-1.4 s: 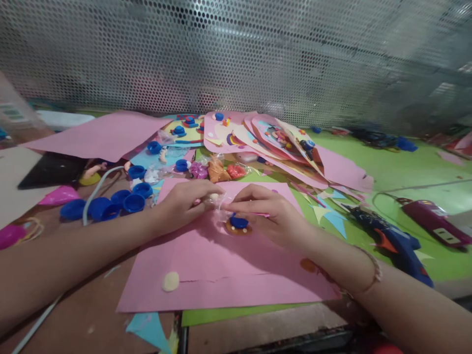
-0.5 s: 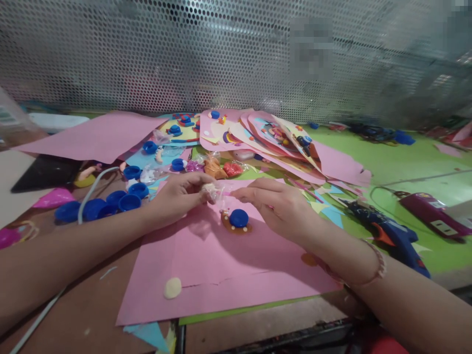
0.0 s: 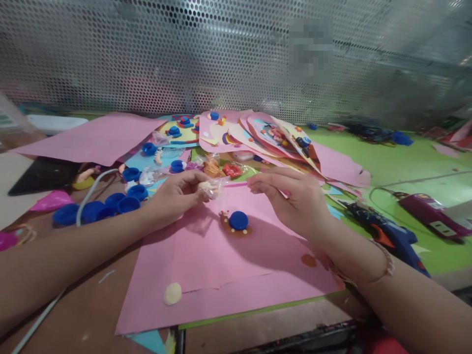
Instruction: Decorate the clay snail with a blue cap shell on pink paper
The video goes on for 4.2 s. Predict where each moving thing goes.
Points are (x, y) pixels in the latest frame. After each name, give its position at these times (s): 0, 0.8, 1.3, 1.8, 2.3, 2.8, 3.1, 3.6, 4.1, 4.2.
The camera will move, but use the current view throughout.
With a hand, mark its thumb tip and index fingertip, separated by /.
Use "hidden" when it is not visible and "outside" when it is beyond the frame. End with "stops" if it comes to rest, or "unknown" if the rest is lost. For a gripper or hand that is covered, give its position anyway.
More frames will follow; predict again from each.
clear bag of cream clay: (209, 189) (211, 191) (210, 194) (209, 195) (207, 193) (208, 194) (208, 194) (209, 197) stops
left hand: (217, 194)/(211, 189) (218, 198)/(210, 189) (217, 199)/(210, 193) (215, 200)/(209, 193) (215, 200)/(208, 190) (217, 201)/(208, 191) stops
right hand: (262, 183)/(246, 189) (253, 185)/(243, 192) (247, 177)/(244, 185) (250, 176)/(246, 190) (251, 175)/(245, 187) (252, 176)/(243, 189) (251, 177)/(242, 189) (241, 183)/(240, 194) (241, 187)/(244, 193) (242, 187)/(244, 191)

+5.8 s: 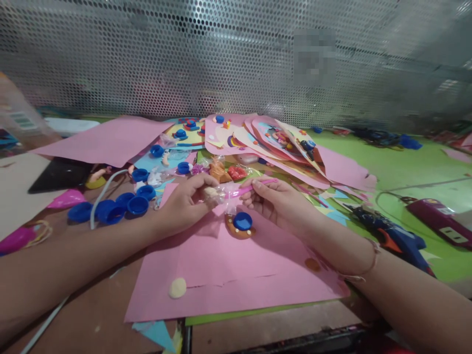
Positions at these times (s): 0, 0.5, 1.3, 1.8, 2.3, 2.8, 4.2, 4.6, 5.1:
left hand: (220, 200)/(216, 191) (220, 199)/(216, 190) (216, 200)/(218, 194) (215, 200)/(219, 194) (221, 203)/(219, 195) (219, 200)/(223, 199) (216, 203)/(220, 196) (218, 201)/(219, 194) (219, 198)/(220, 198)
right hand: (247, 180)/(249, 191) (251, 177)/(256, 184) (246, 185)/(245, 192) (246, 185)/(249, 190) (245, 182)/(246, 188) (243, 187)/(247, 194) (247, 186)/(247, 187) stops

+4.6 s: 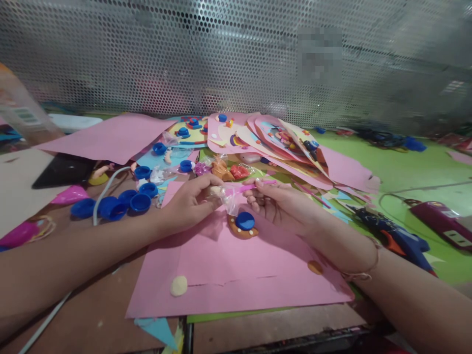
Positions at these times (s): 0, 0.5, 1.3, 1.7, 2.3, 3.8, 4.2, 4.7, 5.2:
pink plastic sculpting tool: (252, 186) (254, 185) (255, 187) (259, 189) (260, 186) (277, 188) (274, 195) (270, 189) (268, 187)
clear bag of cream clay: (221, 195) (224, 198) (226, 195) (234, 198) (241, 203) (231, 198) (230, 200) stops
left hand: (221, 200)/(222, 192) (222, 196)/(223, 196) (218, 190)/(221, 196) (226, 190)/(224, 198) (232, 194)/(232, 207) (231, 198)/(225, 206) (233, 205)/(230, 209) (230, 203)/(230, 210) (227, 206)/(230, 207)
right hand: (250, 183)/(251, 186) (252, 179)/(252, 184) (247, 186)/(250, 185) (238, 199)/(245, 191) (232, 204)/(242, 195) (252, 192)/(249, 199) (247, 198)/(242, 201) (248, 196)/(245, 201) (243, 200)/(247, 195)

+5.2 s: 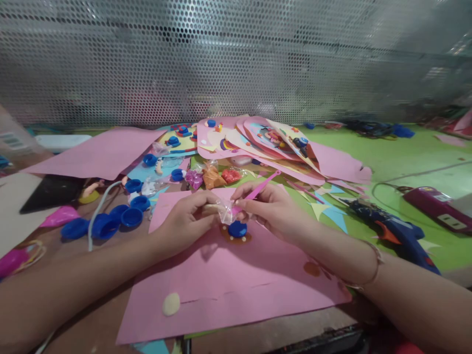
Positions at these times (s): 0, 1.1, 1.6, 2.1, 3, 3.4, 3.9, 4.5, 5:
pink plastic sculpting tool: (256, 192) (257, 187) (259, 183) (258, 185) (254, 190) (253, 193) (254, 188) (263, 179) (257, 188)
clear bag of cream clay: (221, 211) (205, 189) (178, 173) (154, 160) (159, 163) stops
tiny bit of cream clay: hidden (238, 203) (240, 198) (238, 200) (228, 209) (230, 209) (221, 209) (223, 209) (220, 202)
left hand: (219, 214)/(221, 215) (211, 193)/(206, 194) unknown
right hand: (233, 207)/(236, 202) (241, 196)/(244, 189) (244, 189)/(247, 184) (241, 191)/(246, 186) (234, 200)/(239, 196) (230, 204)/(235, 202) (238, 195)/(244, 191) (248, 178)/(250, 179) (247, 187)/(247, 190)

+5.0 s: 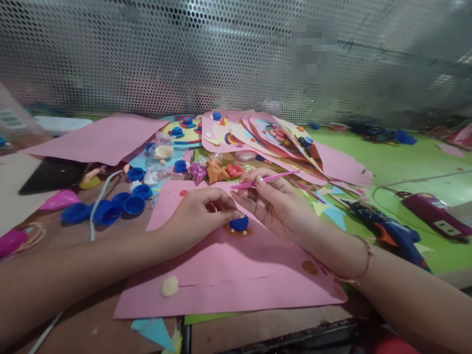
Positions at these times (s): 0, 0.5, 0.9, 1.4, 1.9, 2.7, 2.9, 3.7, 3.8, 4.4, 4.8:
pink plastic sculpting tool: (265, 180) (267, 181) (270, 173) (273, 172) (276, 178) (274, 187) (273, 179) (263, 187) (257, 192) (249, 188) (250, 188)
tiny bit of cream clay: (224, 194) (222, 188) (221, 184) (228, 197) hidden hidden hidden (220, 190) (222, 194) (224, 206) (225, 206)
left hand: (240, 213)/(236, 215) (240, 208)/(238, 214) (224, 187)/(215, 194) (228, 196)/(212, 206) (237, 212)/(235, 206) (236, 212)/(242, 211) (229, 193)/(227, 197) (221, 192)/(217, 187) (223, 194)/(221, 189) (221, 201)/(224, 208) (223, 203)/(227, 209)
right hand: (255, 178)/(254, 182) (255, 183)/(253, 186) (258, 170)/(259, 172) (260, 167)/(258, 169) (280, 169)/(250, 171) (274, 183)/(241, 183) (277, 172)/(254, 174) (246, 189)/(240, 194) (244, 195)/(241, 196) (237, 192)/(241, 190) (237, 192)/(240, 190)

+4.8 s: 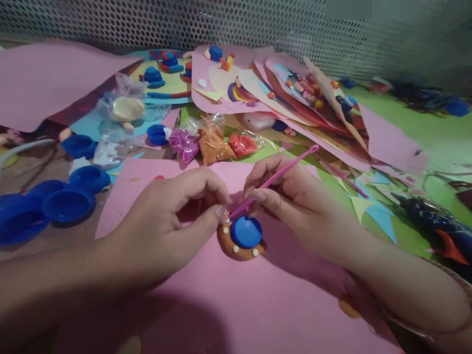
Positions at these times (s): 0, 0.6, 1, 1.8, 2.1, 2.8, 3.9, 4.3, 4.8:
left hand: (222, 207)/(229, 218) (222, 206)/(225, 215) (222, 204)/(225, 215) (222, 202)/(225, 214) (222, 202)/(223, 214) (217, 200)/(221, 211) (219, 204)/(222, 215) stops

